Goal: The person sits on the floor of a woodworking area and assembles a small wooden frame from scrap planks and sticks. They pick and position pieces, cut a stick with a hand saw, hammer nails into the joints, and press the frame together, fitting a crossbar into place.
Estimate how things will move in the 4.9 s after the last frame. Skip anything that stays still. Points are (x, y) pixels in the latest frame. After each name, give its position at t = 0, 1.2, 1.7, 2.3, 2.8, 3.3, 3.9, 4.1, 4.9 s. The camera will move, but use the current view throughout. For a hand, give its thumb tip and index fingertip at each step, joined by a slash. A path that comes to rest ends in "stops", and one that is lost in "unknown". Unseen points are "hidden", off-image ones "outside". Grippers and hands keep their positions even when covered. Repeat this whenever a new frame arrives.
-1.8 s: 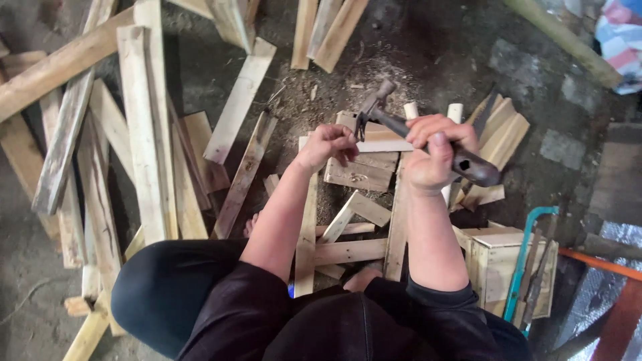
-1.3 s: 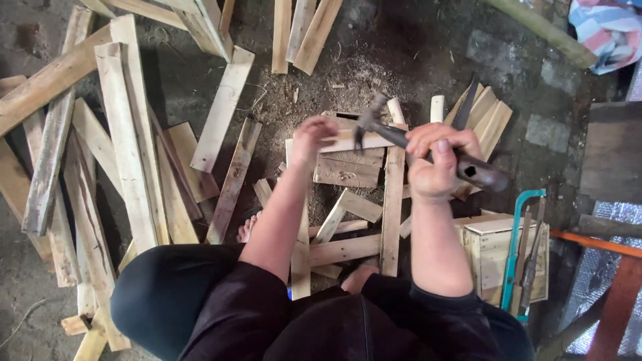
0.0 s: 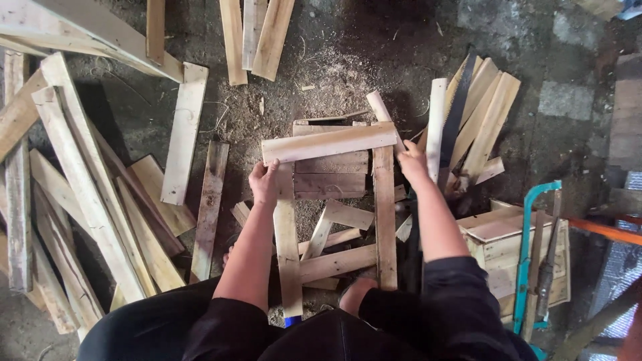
wooden frame with pale crossbar: (331, 175) (336, 178) (341, 180) (346, 185) (345, 187) (346, 171) (345, 163) (346, 167) (347, 174)
left hand: (278, 161)/(274, 165) (268, 155)/(271, 156) (261, 155)/(273, 152) (272, 153)/(274, 157) (278, 156)/(277, 158) (276, 144)/(273, 142) (274, 131)/(271, 127) (275, 133)/(272, 136) (281, 141)/(278, 139)
right hand: (399, 159)/(402, 144) (392, 158)/(405, 138) (398, 161)/(412, 140) (404, 168)/(419, 150) (400, 168)/(411, 149) (404, 158)/(417, 133) (408, 153)/(422, 125) (405, 152)/(418, 128) (401, 158)/(412, 138)

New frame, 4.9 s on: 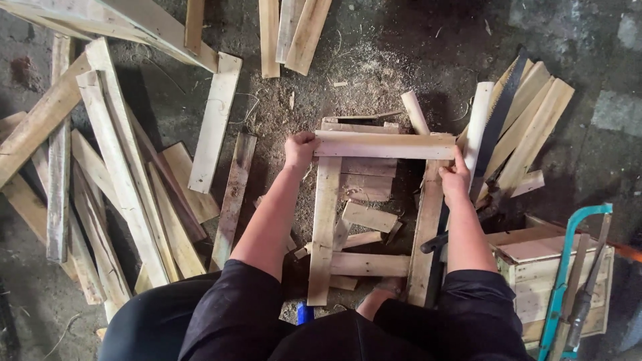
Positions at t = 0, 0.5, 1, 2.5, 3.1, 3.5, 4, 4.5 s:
wooden frame with pale crossbar: (380, 178) (381, 181) (379, 181) (381, 167) stops

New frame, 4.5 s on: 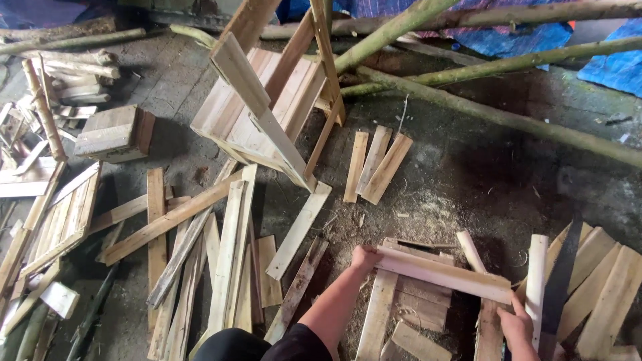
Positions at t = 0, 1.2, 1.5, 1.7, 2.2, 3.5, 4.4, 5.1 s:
wooden frame with pale crossbar: (437, 297) (427, 306) (426, 302) (427, 303) (427, 303) (427, 303) (431, 301) (425, 297)
right hand: (499, 310)/(510, 295) (494, 311)/(505, 297) (490, 309)/(502, 294) (489, 303)/(500, 291) (488, 303)/(503, 291) (494, 312)/(506, 299) (473, 298)/(478, 286) (399, 285)/(390, 260)

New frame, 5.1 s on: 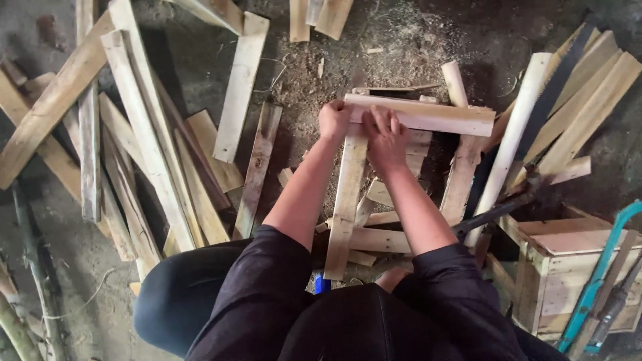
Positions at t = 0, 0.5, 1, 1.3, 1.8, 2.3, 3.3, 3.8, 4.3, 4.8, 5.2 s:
wooden frame with pale crossbar: (406, 150) (412, 144) (412, 146) (415, 147) (418, 153) (418, 148) (418, 146) (417, 149) (417, 145) (417, 145) (420, 154)
left hand: (350, 109)/(349, 109) (355, 114)/(368, 106) (379, 137)/(374, 112) (371, 132)/(370, 113) (382, 130)/(373, 132) (377, 125)/(374, 118) (384, 119)/(378, 114) (376, 127)/(375, 118) (377, 126)/(377, 110) (376, 129)/(379, 110) (362, 123)/(373, 114)
right hand: (377, 144)/(365, 116) (389, 136)/(374, 110) (393, 131)/(377, 113) (401, 141)/(385, 122) (314, 291)/(301, 288) (399, 124)/(395, 125) (415, 67)/(415, 62) (479, 86)/(474, 91) (472, 64)/(475, 61) (478, 63)/(478, 62) (446, 81)/(444, 82)

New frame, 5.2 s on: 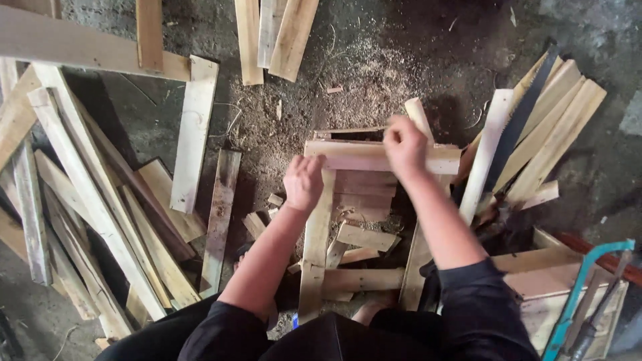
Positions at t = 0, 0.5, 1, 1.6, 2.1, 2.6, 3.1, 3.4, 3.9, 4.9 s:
claw hammer with dark handle: (474, 241) (474, 241) (474, 241) (474, 241) (474, 241) (474, 241) (474, 241) (474, 241) (474, 241) (421, 200)
small metal nail: (393, 135) (427, 148) (455, 159) (341, 156) (326, 157) (327, 160) (325, 156) hidden hidden hidden
left hand: (315, 167)/(324, 158) (319, 164)/(312, 161) (314, 164)/(308, 164) (315, 166)/(310, 151) (320, 170)/(316, 157) (323, 173)/(319, 156) (323, 160)/(325, 152) (321, 161)/(326, 153) (327, 160)/(326, 161) (330, 161)/(324, 159)
right hand: (395, 124)/(393, 126) (386, 141)/(384, 141) (457, 153)/(457, 152) (347, 157)/(343, 153) (330, 158)/(328, 157) (333, 159)/(330, 160) (332, 154)/(328, 155) (329, 157)/(326, 157) (338, 179)/(345, 163) (411, 235)/(426, 229)

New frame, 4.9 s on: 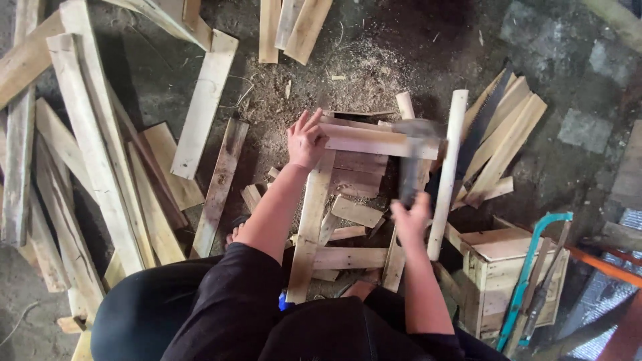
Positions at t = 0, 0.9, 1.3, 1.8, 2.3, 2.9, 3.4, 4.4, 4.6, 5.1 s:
claw hammer with dark handle: (410, 170) (352, 170) stops
right hand: (401, 203)/(413, 197) (360, 204)/(369, 184) (360, 202)/(369, 183) stops

